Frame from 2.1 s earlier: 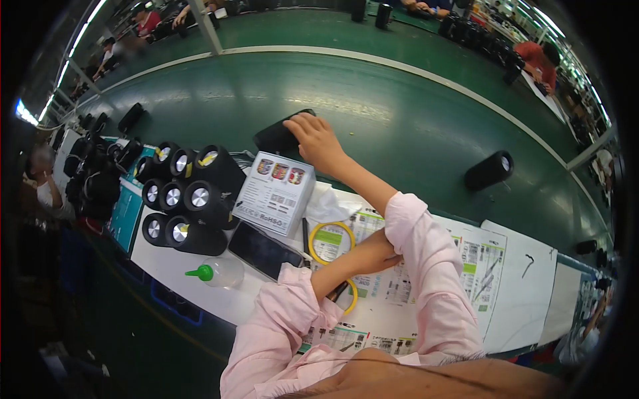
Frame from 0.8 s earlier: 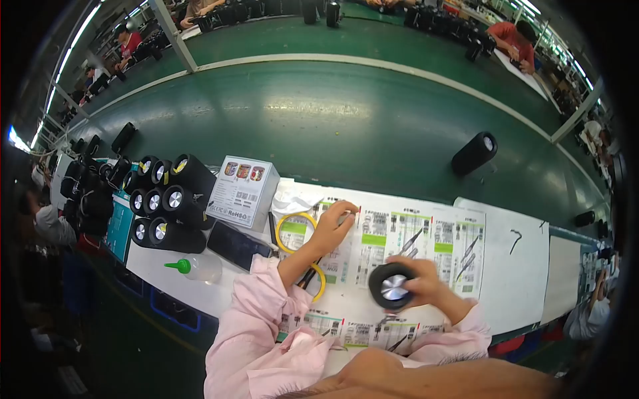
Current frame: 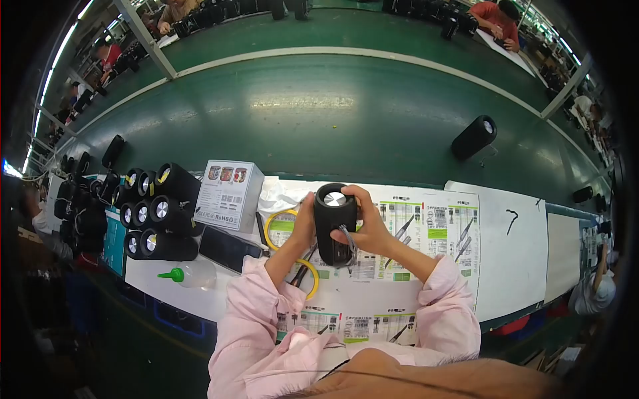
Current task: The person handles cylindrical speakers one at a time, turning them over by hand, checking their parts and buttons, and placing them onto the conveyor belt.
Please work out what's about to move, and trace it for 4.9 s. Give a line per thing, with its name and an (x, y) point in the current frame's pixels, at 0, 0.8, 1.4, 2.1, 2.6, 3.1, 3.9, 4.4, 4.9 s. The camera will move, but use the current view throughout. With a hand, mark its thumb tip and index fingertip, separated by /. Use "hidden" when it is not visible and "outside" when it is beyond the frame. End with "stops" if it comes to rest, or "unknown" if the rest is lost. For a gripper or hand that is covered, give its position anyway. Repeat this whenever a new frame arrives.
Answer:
black cylindrical speaker: (335, 223) (337, 209) (331, 207) (335, 213) (342, 212) (342, 215) (353, 221) (327, 207) (327, 209)
left hand: (313, 191)/(336, 195) (339, 207)/(330, 181) (319, 188)/(320, 181) (310, 196)/(327, 193) (313, 208)/(326, 192) (306, 205)/(326, 194) (328, 199)/(356, 203) (294, 192)/(327, 183) (296, 198)/(318, 185)
right hand: (331, 234)/(342, 189) (343, 208)/(360, 213) (326, 311)/(341, 301) (345, 243)/(354, 207) (352, 247)/(362, 202) (380, 220)/(341, 226) (359, 248)/(354, 203) (357, 252)/(337, 216) (360, 234)/(354, 186)

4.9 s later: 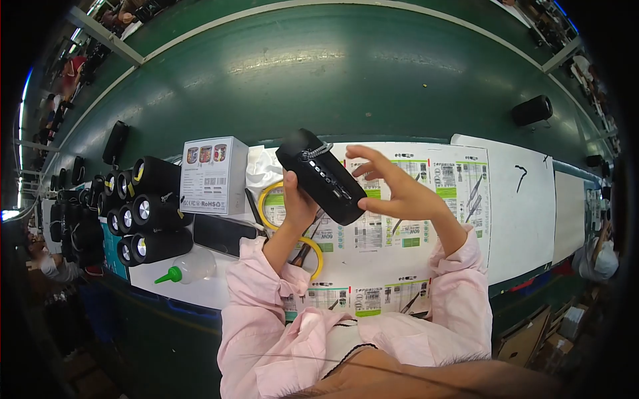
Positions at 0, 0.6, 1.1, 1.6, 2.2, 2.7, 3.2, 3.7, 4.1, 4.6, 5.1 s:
black cylindrical speaker: (321, 178) (332, 182) (344, 203) (395, 77) (414, 81) (423, 84) (355, 182) (354, 176) (354, 179) (358, 195) (363, 193)
left hand: (285, 171)/(308, 151) (315, 199)/(304, 148) (343, 234)/(316, 178) (332, 195)/(313, 161) (337, 193)/(325, 163) (337, 194)/(327, 164) (331, 180)/(335, 165) (333, 176)/(335, 163) (331, 175)/(333, 162) (316, 234)/(315, 218) (316, 280)/(312, 267)
right hand: (363, 207)/(351, 150) (352, 224)/(345, 144) (359, 237)/(339, 174) (384, 89)/(421, 56) (399, 101)/(436, 67) (411, 97)/(443, 73) (366, 198)/(339, 158) (379, 194)/(348, 154) (361, 191)/(339, 158) (372, 199)/(337, 184) (375, 170)/(361, 164)

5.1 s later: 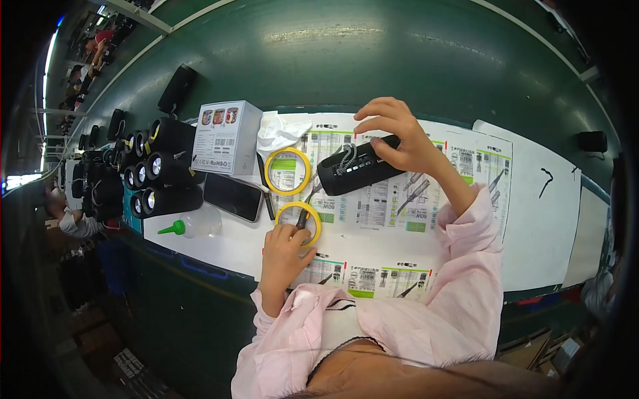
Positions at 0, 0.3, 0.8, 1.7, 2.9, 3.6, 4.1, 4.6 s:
yellow tape roll: (298, 224) (310, 215) (326, 212) (318, 204) (295, 193) stops
left hand: (311, 250)/(308, 236) (317, 243)/(312, 233) (349, 234)/(338, 214) (340, 216)/(333, 204) (344, 213)/(332, 185) (352, 216)/(352, 190) (367, 206)/(370, 179) (363, 203)/(366, 179)
right hand: (378, 142)/(362, 134) (361, 188)/(351, 178) (349, 236)/(345, 229) (350, 217)/(348, 206) (378, 175)/(360, 153) (380, 161)/(378, 128) (375, 163)/(383, 127) (376, 171)/(384, 137)

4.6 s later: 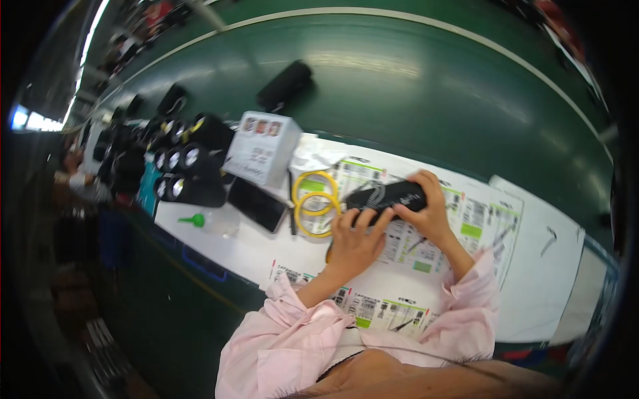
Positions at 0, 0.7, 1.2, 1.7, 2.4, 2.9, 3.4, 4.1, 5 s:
black cylindrical speaker: (384, 200) (237, 268) (128, 191) (152, 169) stops
black cylindrical speaker: (285, 85) (285, 85) (285, 85) (285, 85) (330, 94) (441, 249) (486, 307) (396, 227) (367, 207)
left hand: (380, 235)/(388, 214) (242, 295)/(200, 250) (132, 182)/(109, 184) (136, 168)/(139, 168) (252, 306)/(271, 264) (363, 211)/(371, 182) (421, 234)/(429, 194) (380, 216)/(385, 194) (344, 194)/(375, 190)
right hand: (399, 209)/(411, 180) (390, 219)/(385, 193) (370, 240)/(366, 225) (364, 246)/(358, 234) (335, 107)/(321, 82) (427, 258)/(465, 212) (494, 304)/(523, 214) (397, 244)/(404, 236) (393, 246)/(400, 217)

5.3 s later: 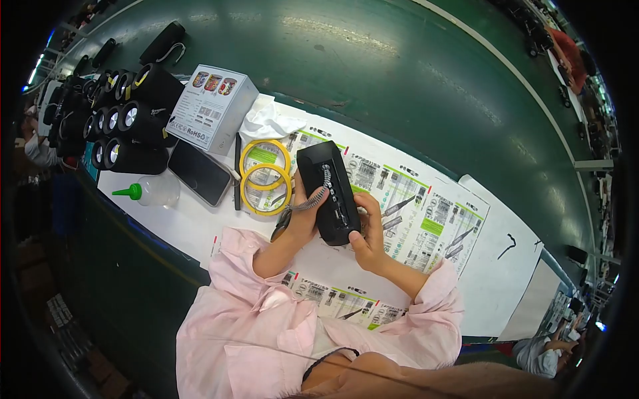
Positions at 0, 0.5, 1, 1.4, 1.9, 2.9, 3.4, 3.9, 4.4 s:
black cylindrical speaker: (329, 193) (332, 197) (320, 199) (315, 204) (326, 206) (331, 194) (322, 196) (335, 192) (358, 231)
left hand: (327, 188)/(314, 163) (331, 194)/(311, 165) (298, 182)/(306, 163) (279, 180)/(326, 176) (291, 188)/(325, 172) (314, 204)/(310, 173) (336, 226)/(313, 173) (303, 197)/(335, 176) (313, 188)/(357, 191)
right hand: (350, 232)/(357, 196) (350, 231)/(359, 197) (337, 237)/(347, 197) (341, 243)/(342, 201) (350, 242)/(352, 193) (340, 240)/(363, 196) (353, 241)/(370, 187) (359, 228)/(382, 181) (352, 257)/(384, 231)

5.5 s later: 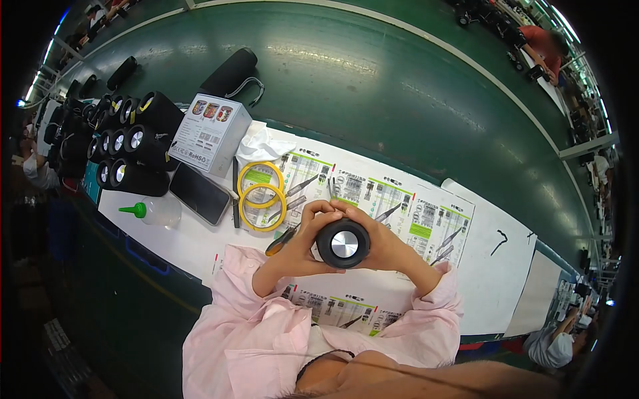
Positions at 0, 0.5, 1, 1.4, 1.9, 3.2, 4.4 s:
black cylindrical speaker: (343, 242) (455, 145) (437, 138) stops
black cylindrical speaker: (229, 74) (229, 74) (229, 74) (224, 79) (276, 102) (326, 203) (316, 193)
left hand: (342, 272)/(340, 215) (346, 258)/(348, 217) (347, 255)/(355, 237) (345, 245)/(348, 235) (340, 221)/(341, 217) (334, 231)/(315, 183) (326, 216)/(303, 183)
right hand: (340, 269)/(340, 207) (452, 142)/(486, 143) (424, 137)/(453, 116) (252, 96)/(226, 79) (294, 125)/(322, 81) (328, 221)/(350, 163) (295, 311)/(292, 292)

